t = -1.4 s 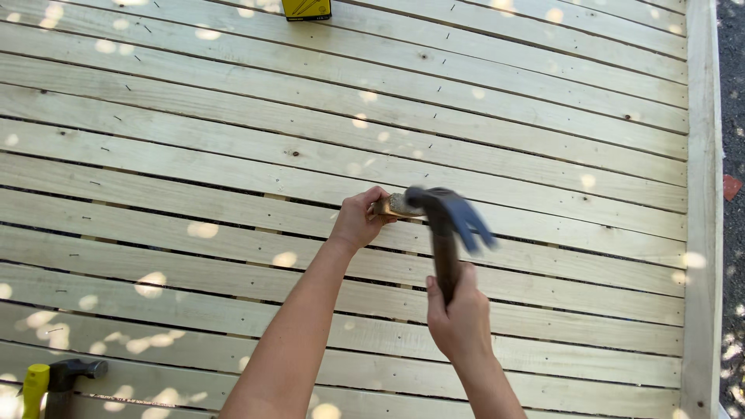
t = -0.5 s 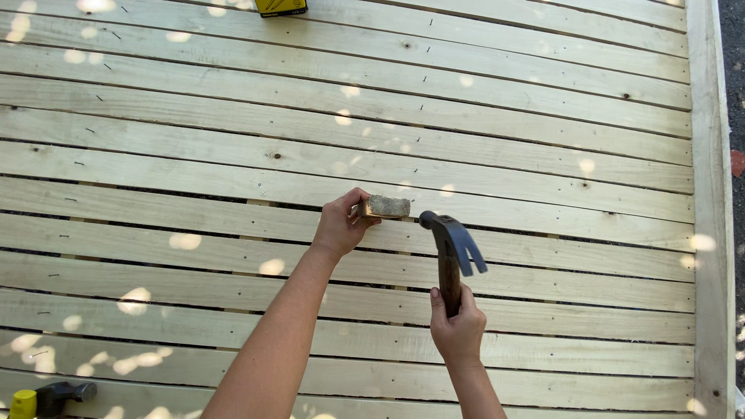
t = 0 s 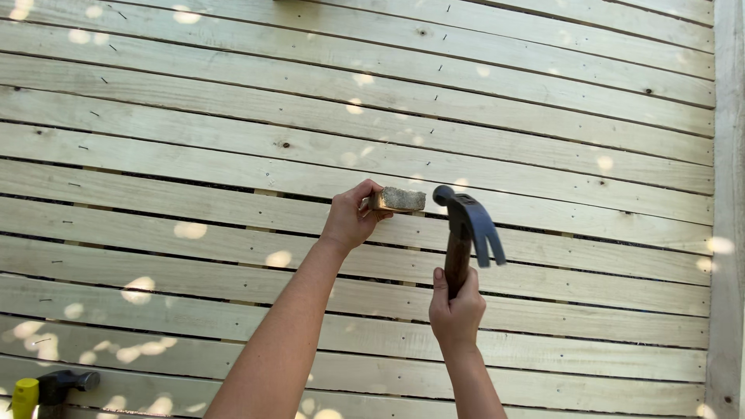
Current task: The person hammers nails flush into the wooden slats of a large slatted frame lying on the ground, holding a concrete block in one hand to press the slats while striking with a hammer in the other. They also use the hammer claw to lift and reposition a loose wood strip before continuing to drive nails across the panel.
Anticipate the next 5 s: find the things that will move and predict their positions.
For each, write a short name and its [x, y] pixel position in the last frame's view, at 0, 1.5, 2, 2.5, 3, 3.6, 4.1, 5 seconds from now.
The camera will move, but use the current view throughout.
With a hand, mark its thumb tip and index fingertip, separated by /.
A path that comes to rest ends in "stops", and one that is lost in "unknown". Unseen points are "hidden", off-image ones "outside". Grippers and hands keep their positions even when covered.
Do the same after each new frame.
claw hammer with dark wooden handle: [461, 236] [419, 284] [422, 289] [478, 402] outside outside outside outside
pointed wooden wedge: [396, 200] [325, 206] [367, 259] [384, 373] outside outside outside outside
left hand: [391, 212]/[383, 194] [285, 218]/[287, 211] [313, 270]/[314, 259] [382, 408]/[369, 404] outside outside outside outside
right hand: [439, 278]/[448, 282] [416, 312]/[414, 308] [415, 305]/[420, 304] [444, 404]/[449, 405] outside outside outside outside

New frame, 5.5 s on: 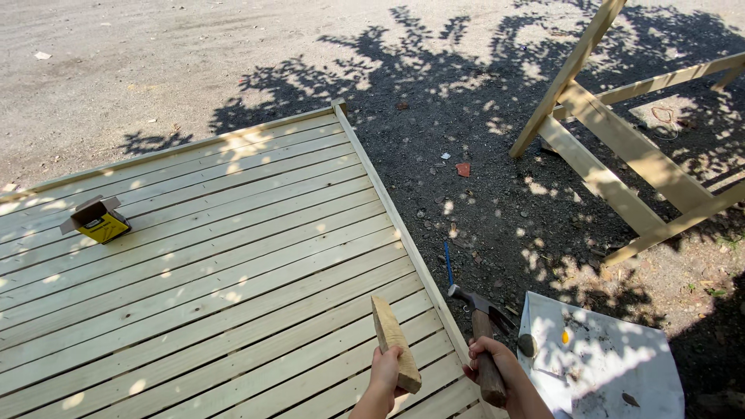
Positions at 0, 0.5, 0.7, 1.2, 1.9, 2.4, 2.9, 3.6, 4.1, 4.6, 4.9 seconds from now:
claw hammer with dark wooden handle: [482, 334] [528, 269] [535, 246] [514, 231] [451, 151] [368, 124] [307, 159] [268, 207] [255, 225] [251, 226] [251, 249]
pointed wooden wedge: [396, 343] [455, 295] [477, 283] [515, 247] [431, 152] [361, 131] [307, 168] [233, 248] [212, 265] [203, 261] [194, 264]
left hand: [400, 345]/[396, 344] [454, 308]/[439, 308] [469, 292]/[456, 298] [500, 246]/[484, 256] [439, 177]/[417, 173] [367, 158]/[346, 167] [310, 198]/[301, 213] [248, 268]/[249, 275] [238, 281]/[236, 289] [206, 277]/[223, 272] [195, 282]/[213, 276]
right hand: [469, 342]/[468, 343] [521, 288]/[513, 289] [532, 263]/[523, 266] [516, 249]/[506, 250] [444, 164]/[441, 169] [371, 133]/[371, 138] [324, 162]/[318, 167] [288, 206]/[284, 206] [274, 224]/[270, 223] [268, 226]/[266, 221] [262, 239]/[260, 235]

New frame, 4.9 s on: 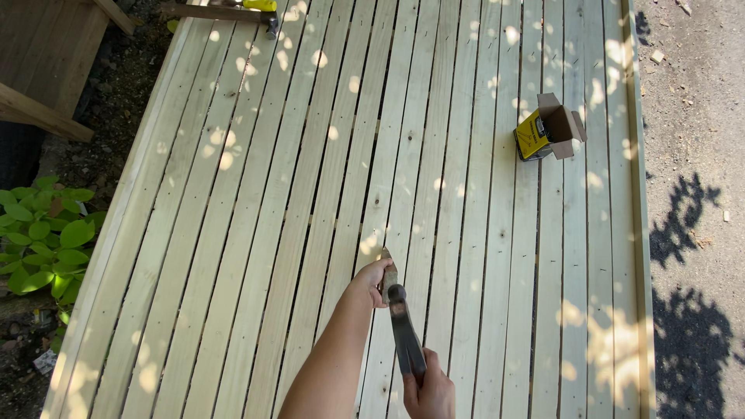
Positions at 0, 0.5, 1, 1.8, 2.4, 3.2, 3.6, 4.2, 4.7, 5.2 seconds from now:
claw hammer with dark wooden handle: [405, 335] [410, 337] [412, 341] [391, 352] [382, 259] [387, 251] [383, 253] [360, 313] [412, 380] [434, 365]
pointed wooden wedge: [388, 276] [387, 274] [385, 273] [376, 280] [376, 280] [376, 280] [376, 280] [376, 280] [376, 280] [378, 329]
left hand: [398, 251]/[401, 270] [399, 247]/[404, 266] [399, 248]/[402, 265] [333, 296]/[327, 288] [332, 295]/[334, 264] [323, 280]/[324, 258] [326, 282]/[325, 259] [341, 317]/[335, 294] [360, 351]/[364, 335] [376, 368]/[366, 332]
right hand: [407, 361]/[421, 357] [405, 363]/[417, 349] [401, 355]/[413, 344] [380, 377]/[395, 358] [367, 267]/[379, 270] [375, 258]/[384, 264] [370, 255]/[385, 258] [347, 317]/[353, 332] [387, 400]/[394, 398] [439, 384]/[437, 387]

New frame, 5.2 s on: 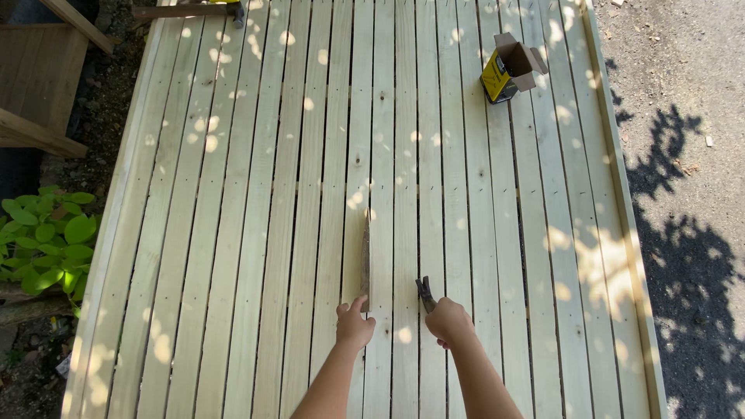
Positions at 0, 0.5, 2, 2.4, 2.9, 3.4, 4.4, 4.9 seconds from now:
claw hammer with dark wooden handle: [430, 303] [421, 293] [416, 286] [420, 290] [448, 318] [440, 274] [444, 260] [447, 258]
pointed wooden wedge: [365, 262] [365, 255] [390, 244] [393, 227] [392, 231] [401, 228] [397, 223] [398, 222]
left hand: [375, 314]/[362, 284] [372, 285]/[355, 275] [385, 286]/[374, 255] [387, 260]/[383, 254] [405, 239]/[387, 227] [418, 241]/[403, 235] [420, 233]/[402, 228] [423, 238]/[401, 227]
right hand: [436, 319]/[435, 323] [432, 305]/[432, 308] [421, 306]/[419, 308] [425, 316]/[423, 316] [451, 324]/[454, 331] [436, 317]/[447, 321] [435, 307]/[446, 313] [432, 303]/[437, 318]

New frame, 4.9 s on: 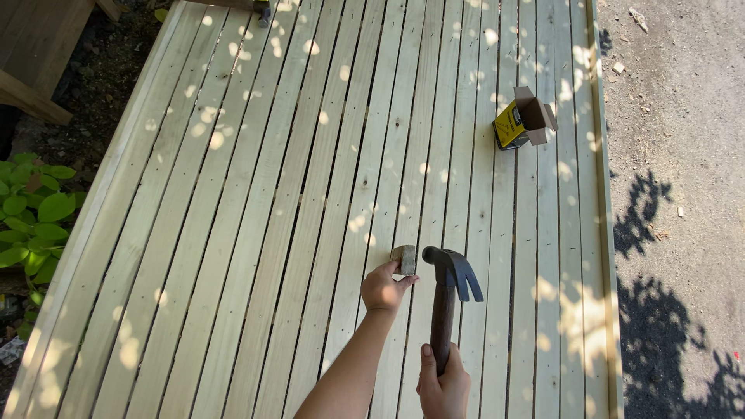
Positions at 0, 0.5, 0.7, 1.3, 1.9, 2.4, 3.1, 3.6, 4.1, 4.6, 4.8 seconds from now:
claw hammer with dark wooden handle: [445, 300] [399, 261] [385, 249] [402, 234] [388, 248] [395, 335] [453, 301] [445, 293] [449, 292] stops
pointed wooden wedge: [404, 260] [404, 266] [404, 266] [404, 266] [404, 266] [404, 266] [394, 291] [392, 267] [414, 254] [408, 284] [401, 266]
left hand: [422, 275]/[401, 260] [350, 269]/[344, 237] [337, 269]/[333, 237] [327, 277]/[331, 252] [323, 282]/[322, 258] [394, 297]/[375, 247] [386, 305]/[379, 278] [385, 279]/[379, 254] [398, 272]/[387, 249] [397, 296]/[389, 271] [389, 280]/[378, 257]
right hand: [426, 344]/[427, 359] [371, 302]/[379, 308] [364, 273]/[372, 278] [379, 260]/[382, 260] [367, 275]/[368, 279] [390, 373]/[392, 371] [449, 323]/[454, 326] [448, 312]/[452, 312] [453, 310]/[459, 310] [457, 316]/[463, 316] [459, 315]/[464, 316]

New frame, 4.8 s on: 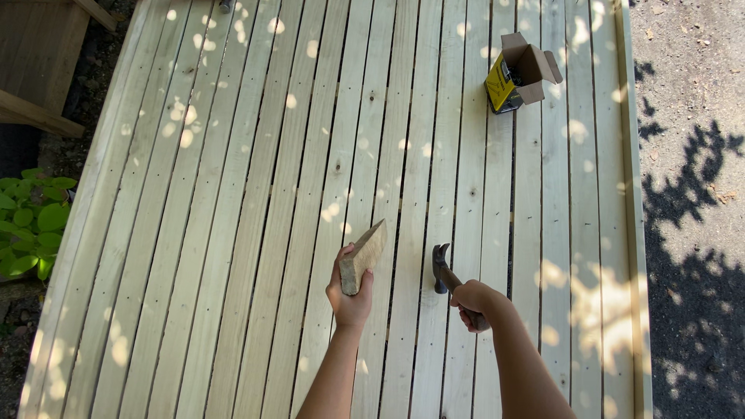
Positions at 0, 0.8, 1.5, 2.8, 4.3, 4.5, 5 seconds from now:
claw hammer with dark wooden handle: [451, 280] [442, 283] [349, 286] [466, 270] [420, 216] [398, 226] [442, 287]
pointed wooden wedge: [362, 256] [354, 235] [360, 231] [376, 228] stops
left hand: [367, 270]/[352, 245] [370, 239]/[357, 212] [383, 230]/[361, 228] [389, 233]/[372, 210] [385, 243]/[370, 217] [386, 242]/[372, 218] [381, 241]/[380, 212]
right hand: [456, 304]/[461, 305] [442, 309]/[453, 327] [376, 336]/[381, 315] [434, 331]/[439, 328] [404, 250]/[408, 246] [396, 256]/[400, 257] [437, 320]/[443, 319]

